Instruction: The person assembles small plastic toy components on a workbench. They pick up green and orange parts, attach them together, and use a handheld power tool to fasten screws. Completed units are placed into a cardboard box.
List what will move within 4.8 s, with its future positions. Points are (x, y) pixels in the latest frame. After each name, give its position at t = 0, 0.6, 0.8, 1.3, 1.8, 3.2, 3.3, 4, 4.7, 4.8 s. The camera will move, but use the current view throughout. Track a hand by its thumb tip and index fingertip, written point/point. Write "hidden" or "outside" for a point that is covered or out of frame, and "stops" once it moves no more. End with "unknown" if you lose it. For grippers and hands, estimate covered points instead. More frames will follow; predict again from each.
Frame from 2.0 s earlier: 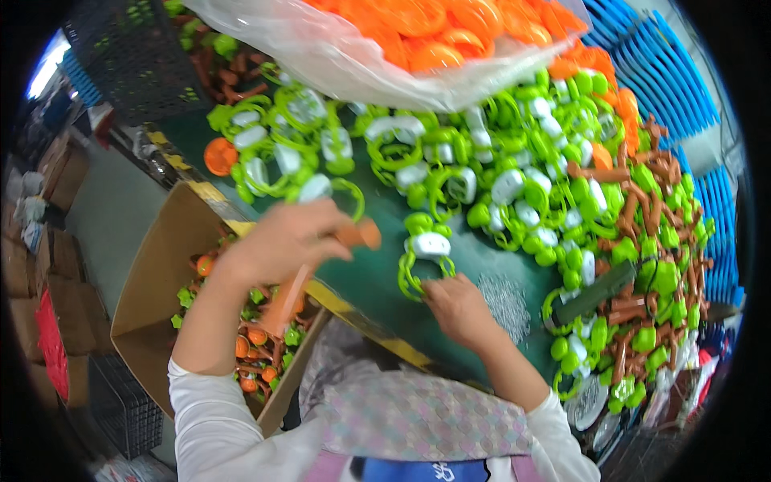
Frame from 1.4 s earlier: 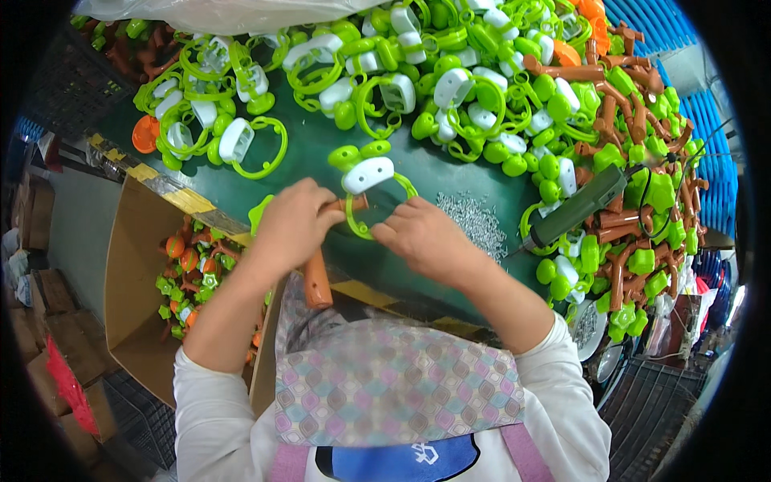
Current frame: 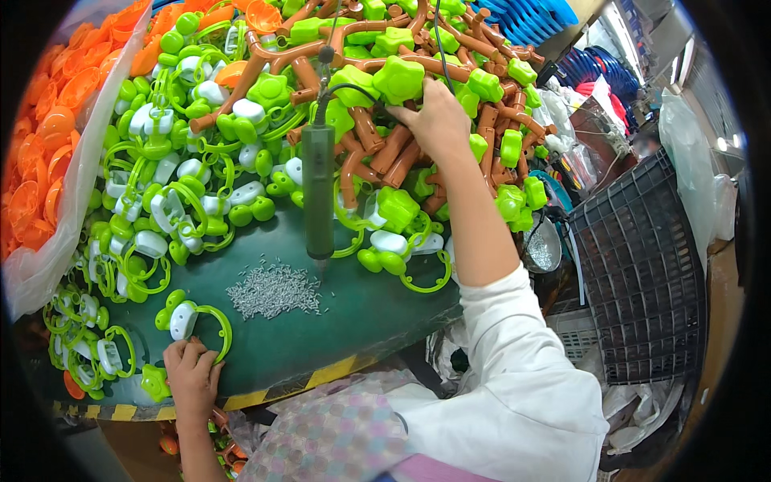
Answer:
brown branch with green star: (166, 384) (178, 380) (175, 382) (174, 382) (171, 386) (169, 381) (173, 381) (167, 386) (143, 389) (145, 384)
green ring frame with white face: (193, 323) (194, 322) (186, 322) (192, 324) (190, 329) (182, 327) (186, 324) (174, 329) (167, 341) (168, 337)
brown branch with green star: hidden (460, 235) (261, 312) (235, 292) (224, 291) (224, 291) (224, 291) (224, 291) (250, 354) (245, 351)
orange back half shell: hidden hidden hidden hidden hidden (232, 363) (240, 383) (193, 352) (183, 363) (187, 358)
left hand: (217, 367)/(212, 356) (230, 359)/(220, 352) (221, 360)/(210, 348) (230, 371)/(220, 354) (225, 372)/(216, 362) (215, 374)/(204, 357) (214, 369)/(205, 356) (200, 384)/(203, 371) (183, 371)/(168, 350) (187, 367)/(171, 348)
right hand: (405, 100)/(423, 84) (483, 184)/(432, 138) (255, 288)/(246, 262) (222, 273)/(229, 268) (219, 77)/(223, 73) (266, 358)/(249, 357) (275, 372)/(263, 371) (228, 355)/(218, 349) (212, 339)/(196, 324) (192, 346)/(189, 333)

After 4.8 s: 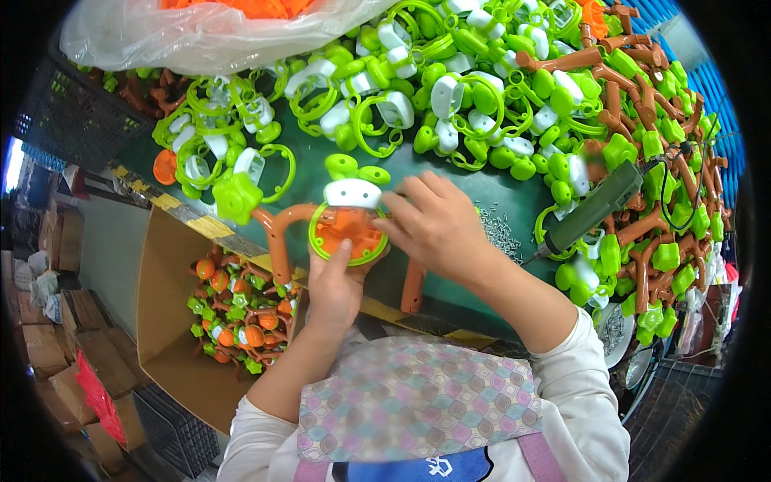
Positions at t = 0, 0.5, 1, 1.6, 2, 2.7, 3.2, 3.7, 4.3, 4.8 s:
brown branch with green star: (276, 224) (286, 219) (284, 230) (280, 232) (273, 230) (270, 233) (322, 195) (333, 194) stops
green ring frame with white face: (352, 202) (353, 225) (354, 219) (352, 217) (352, 202) (347, 202) (409, 239) stops
brown branch with green star: (416, 268) (422, 261) (420, 252) (418, 251) (442, 223) (410, 295) (414, 321) (407, 317) stops
orange domed face shell: hidden hidden hidden outside (352, 239) (343, 246) (380, 257) stops
left hand: (345, 242)/(335, 212) (345, 232)/(341, 207) (347, 246)/(335, 220) (345, 247)/(332, 220) (350, 260)/(333, 213) (338, 264)/(328, 218) (372, 245)/(371, 219) (374, 243)/(369, 216) (376, 243)/(371, 221) (375, 243)/(372, 223)
right hand: (379, 230)/(387, 217) (314, 211)/(315, 198) outside outside (371, 267)/(349, 207) (367, 279)/(339, 219) (348, 213)/(342, 194) (402, 286)/(352, 232) (385, 258)/(362, 215) (386, 213)/(388, 206)

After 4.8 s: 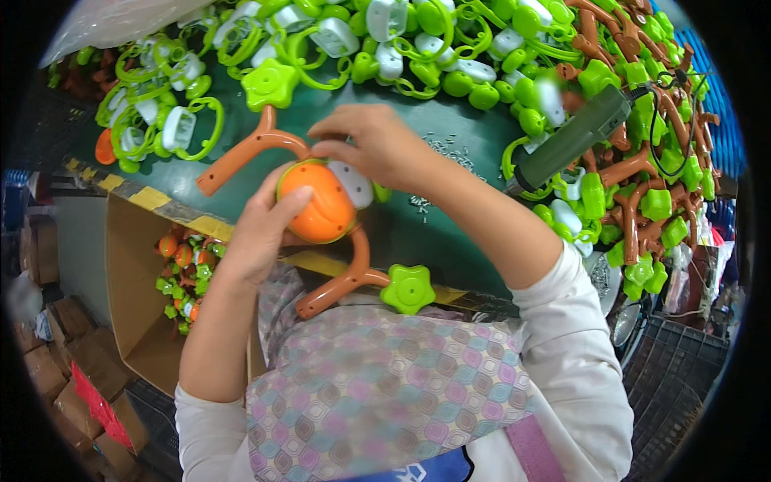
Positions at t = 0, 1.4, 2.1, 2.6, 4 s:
green ring frame with white face: (349, 184) (355, 180) (345, 178) (352, 178) (356, 168)
dark green electric screwdriver: (572, 139) (572, 139) (551, 112) (561, 170) (428, 221)
left hand: (310, 186)/(312, 165) (312, 186)/(314, 169) (301, 184)/(305, 165) (310, 184)/(311, 167) (323, 176)/(322, 164)
right hand: (323, 151)/(327, 143) (563, 158)/(604, 153) (540, 121)/(530, 102) (590, 175)/(547, 105) (460, 322)/(383, 184)

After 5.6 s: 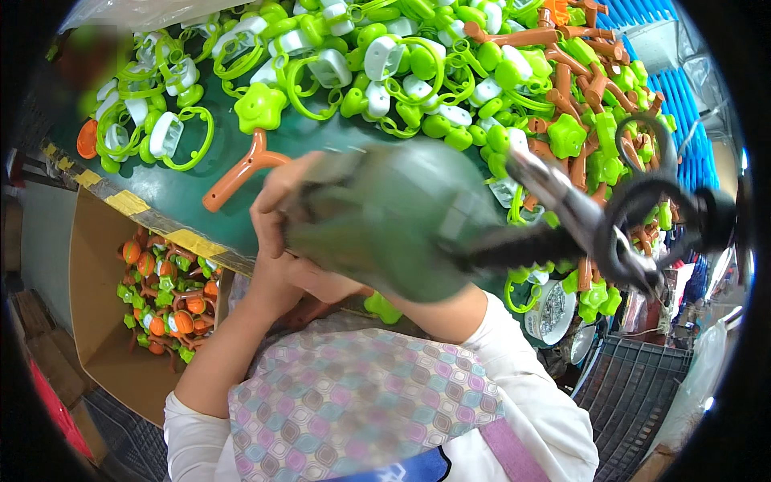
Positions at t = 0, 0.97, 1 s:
brown branch with green star: (323, 307) (345, 284) (345, 284)
dark green electric screwdriver: (385, 219) (531, 154) (523, 154)
left hand: (333, 250)/(298, 184) (314, 228)/(295, 174) (319, 223)/(303, 175)
right hand: (282, 294)/(260, 197) (566, 163)/(496, 82) (568, 164)/(492, 78)

